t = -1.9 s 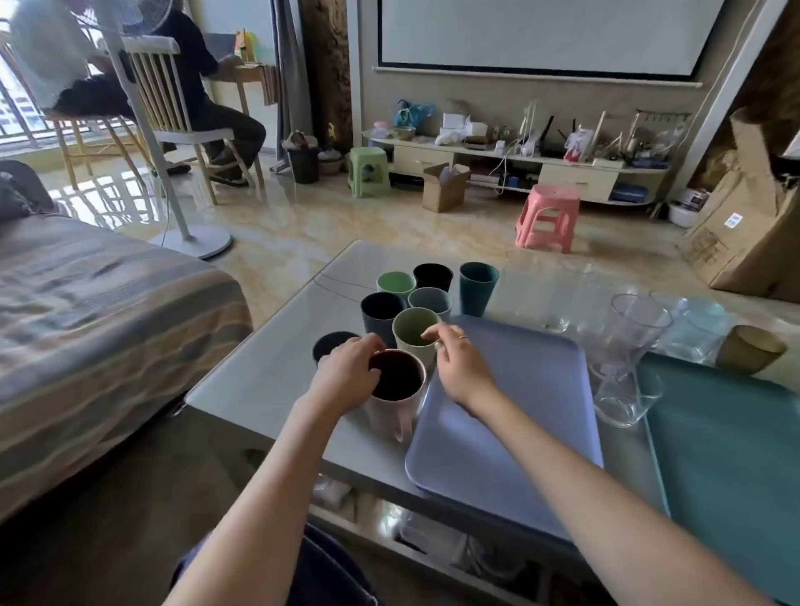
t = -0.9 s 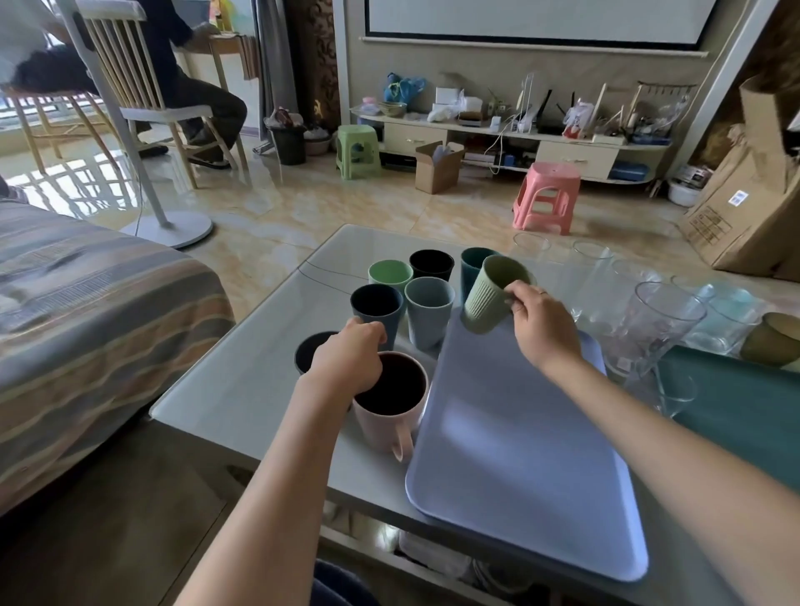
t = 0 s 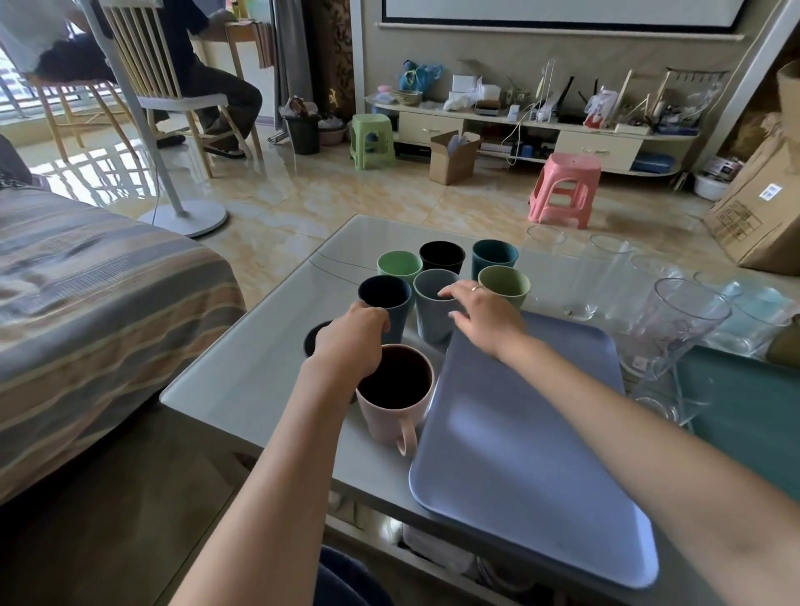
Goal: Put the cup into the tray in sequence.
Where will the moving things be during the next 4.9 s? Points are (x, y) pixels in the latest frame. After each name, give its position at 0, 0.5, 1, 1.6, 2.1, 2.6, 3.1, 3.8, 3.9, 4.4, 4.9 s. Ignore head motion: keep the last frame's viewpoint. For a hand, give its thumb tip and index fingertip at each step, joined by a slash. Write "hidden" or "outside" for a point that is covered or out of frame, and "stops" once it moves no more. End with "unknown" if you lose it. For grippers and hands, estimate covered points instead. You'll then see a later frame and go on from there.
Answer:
pale blue-grey ribbed cup: (435, 304) (436, 304) (497, 339) (505, 321) stops
dark grey ribbed cup: (318, 340) (318, 340) (325, 370) (386, 332) (438, 301) (493, 368) (494, 379) (488, 375) stops
navy blue ribbed cup: (385, 302) (385, 302) (385, 302) (385, 302) (386, 297) (388, 292) (407, 292) (508, 310) (510, 323) (469, 445) (478, 441)
left hand: (363, 339)/(385, 319) (351, 341)/(369, 326) (368, 349)/(373, 344) (346, 321)/(350, 263) (416, 282)/(424, 240) (401, 319)/(402, 312) (407, 296)/(407, 303) (496, 317)/(511, 305) (504, 334)/(518, 320) (459, 455)/(465, 442) (422, 401)/(444, 395)
right hand: (453, 308)/(443, 291) (458, 308)/(452, 308) (517, 339)/(510, 341) (412, 337)/(400, 306) (432, 304)/(446, 289) (497, 383)/(505, 369) (498, 387)/(508, 379) (511, 337)/(528, 303) (515, 353)/(538, 330) (489, 458)/(494, 443) (485, 481)/(490, 436)

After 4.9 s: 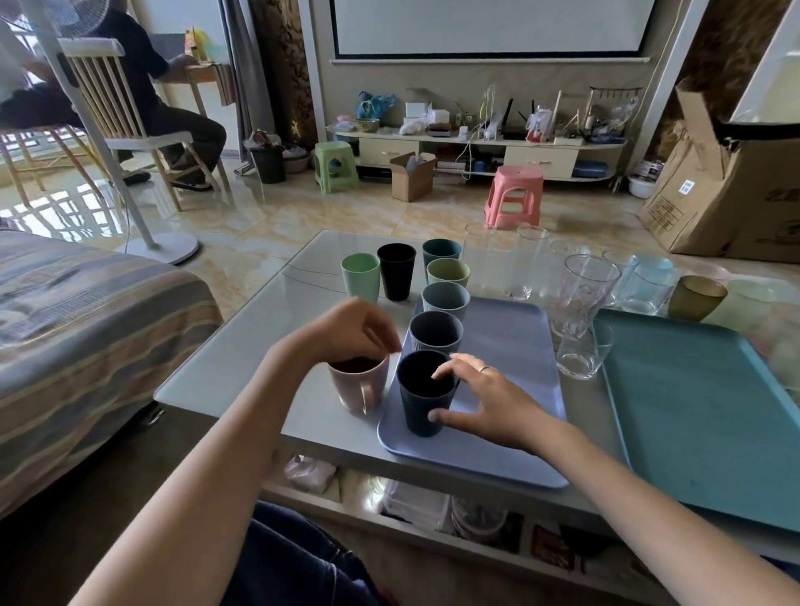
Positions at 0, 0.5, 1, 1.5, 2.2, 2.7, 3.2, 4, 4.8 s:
teal ribbed cup: (441, 251) (441, 251) (441, 251) (416, 268) (419, 197) (565, 214) (592, 264) (631, 259) (508, 275)
black ribbed cup: (396, 271) (396, 271) (396, 271) (385, 255) (389, 215) (557, 263) (600, 333) (595, 317) (389, 190)
mint green cup: (361, 277) (361, 277) (361, 277) (361, 263) (338, 233) (497, 221) (558, 297) (518, 298) (403, 280)
pink mug with handle: (359, 380) (361, 369) (360, 326) (369, 313) (360, 282) (480, 296) (496, 363) (539, 382) (411, 242)
left hand: (379, 358)/(396, 351) (333, 351)/(327, 346) (321, 313)/(328, 315) (351, 285)/(357, 276) (334, 253)/(344, 247) (470, 248)/(486, 247) (522, 309)/(533, 315) (546, 330)/(558, 327) (382, 231)/(383, 222)
right hand: (432, 411)/(435, 381) (375, 302)/(383, 286) (412, 262)/(409, 247) (390, 254)/(407, 262) (420, 202)/(404, 201) (583, 242)/(562, 238) (607, 304)/(595, 308) (612, 291)/(591, 291) (512, 276)/(511, 269)

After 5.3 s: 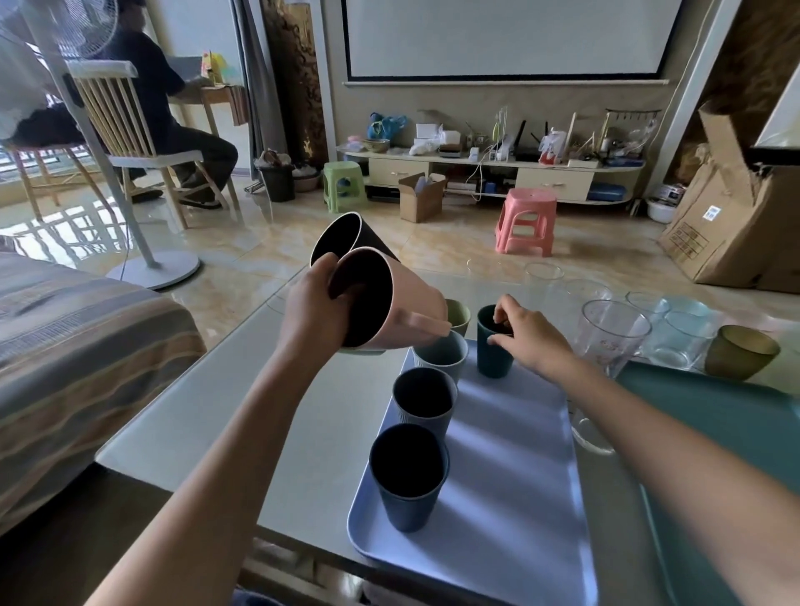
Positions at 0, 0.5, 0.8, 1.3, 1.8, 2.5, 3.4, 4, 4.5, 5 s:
black ribbed cup: (352, 241) (444, 252) (536, 281) (501, 379) (512, 373) stops
mint green cup: (370, 312) (368, 280) (320, 266) (327, 276) (333, 287) (422, 318) (480, 358) (489, 385) (490, 427) (483, 412)
pink mug with handle: (386, 301) (442, 343) (403, 307) (383, 291) (424, 314) (545, 375) (499, 447) (623, 468) (663, 490) (508, 525)
left hand: (347, 285)/(350, 276) (428, 294)/(433, 278) (360, 269)/(379, 246) (343, 270)/(350, 268) (389, 278)/(388, 291) (433, 291)/(418, 295) (466, 382)/(494, 334) (488, 400)/(499, 379) (491, 430)/(498, 442) (431, 372)/(446, 372)
right hand: (492, 335)/(503, 320) (483, 270)/(466, 265) (560, 297)/(556, 278) (508, 384)/(507, 379) (511, 356)/(461, 303) (550, 411)/(584, 404) (520, 401)/(533, 350) (676, 457)/(703, 486) (724, 489)/(760, 517) (568, 513)/(579, 540)

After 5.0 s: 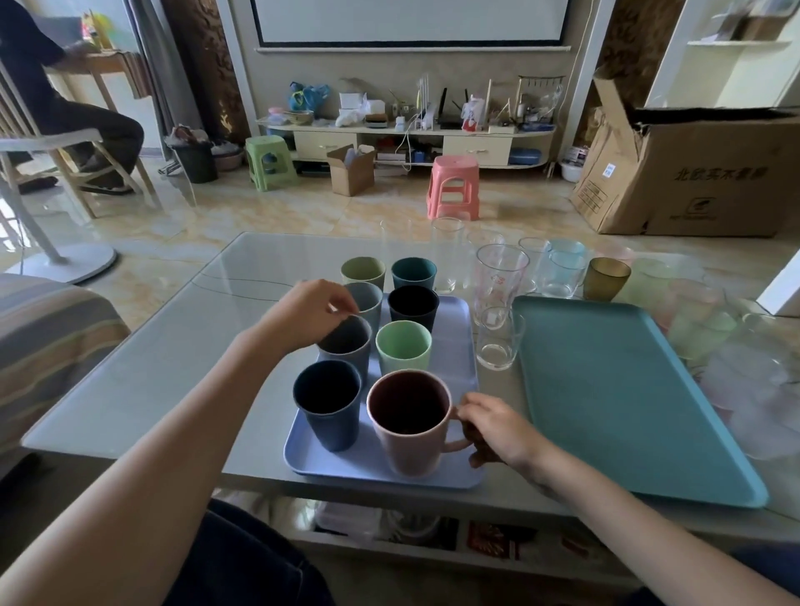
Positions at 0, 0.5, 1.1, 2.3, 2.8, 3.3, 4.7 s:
teal ribbed cup: (414, 272) (414, 272) (414, 272) (414, 272) (414, 272) (414, 272) (384, 273)
black ribbed cup: (412, 306) (412, 306) (412, 306) (412, 306) (399, 307) stops
pink mug with handle: (410, 420) (401, 416) (396, 416) (391, 411) stops
left hand: (344, 313)/(357, 312) (319, 356)/(337, 344) (307, 368)/(334, 366) (313, 342)/(333, 338) (348, 299)/(346, 311) (313, 275)/(315, 275) (345, 275)/(329, 290)
right hand: (457, 405)/(461, 419) (452, 375)/(455, 388) (410, 382)/(397, 376) (409, 309)/(418, 293) (417, 303)/(404, 305) (433, 270)/(427, 256) (422, 280)/(409, 291)

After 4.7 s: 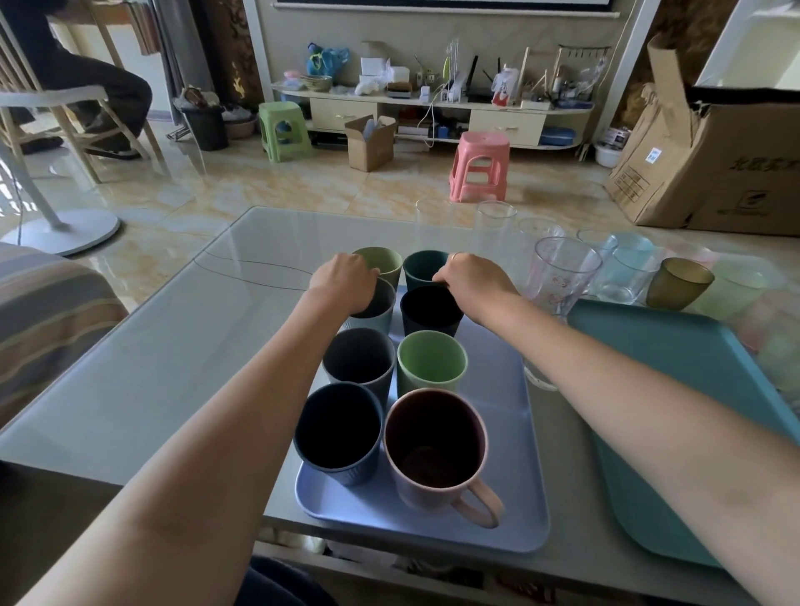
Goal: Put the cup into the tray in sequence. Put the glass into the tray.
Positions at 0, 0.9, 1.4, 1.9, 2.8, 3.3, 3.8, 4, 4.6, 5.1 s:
tall clear straight glass: (492, 237) (492, 237) (492, 237) (492, 237) (490, 245) (503, 255) (496, 284) stops
tall clear straight glass: (434, 227) (434, 227) (434, 227) (434, 227) (434, 227) (434, 227) (434, 227) (434, 227) (433, 226) (466, 155)
left hand: (373, 266)/(353, 283) (401, 253)/(410, 253) (478, 284)/(524, 261) (446, 266)/(471, 239) (418, 260)/(437, 249) (421, 271)/(441, 276) (427, 273)/(445, 280) (422, 264)/(439, 272) (406, 251)/(425, 259) (400, 250)/(424, 236)
right hand: (467, 278)/(450, 289) (592, 278)/(549, 271) (624, 308)/(605, 293) (557, 211)/(543, 213) (493, 227)/(500, 228) (511, 233)/(511, 231) (501, 271)/(505, 269) (492, 225)/(506, 240) (413, 231)/(427, 199) (449, 120)/(468, 82)

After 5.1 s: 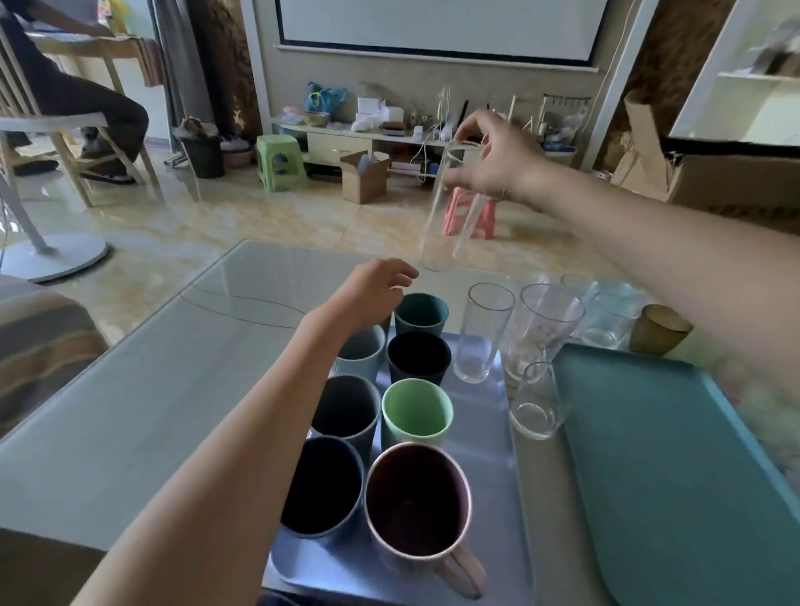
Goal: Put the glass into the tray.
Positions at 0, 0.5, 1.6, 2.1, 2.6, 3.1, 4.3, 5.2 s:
pink mug with handle: (418, 510) (418, 510) (418, 510) (418, 510) (418, 510) (418, 510) (392, 504) (385, 510)
tall clear straight glass: (452, 207) (530, 348) (488, 383) (486, 375) stops
flared clear glass with pink print: (540, 331) (540, 331) (540, 331) (541, 334) (561, 310) (613, 314) (489, 428) (491, 424)
left hand: (387, 295)/(412, 281) (456, 368)/(460, 326) (414, 368)/(430, 368) (419, 355)/(436, 361) (426, 354)/(424, 371) (440, 419)/(453, 418) (386, 439)/(396, 422) (412, 349)/(419, 333)
right hand: (437, 176)/(455, 141) (509, 325)/(518, 262) (472, 351)/(481, 310) (527, 325)/(539, 319) (571, 306)/(567, 309) (653, 319)/(647, 320) (501, 445)/(498, 442) (519, 298)/(521, 288)

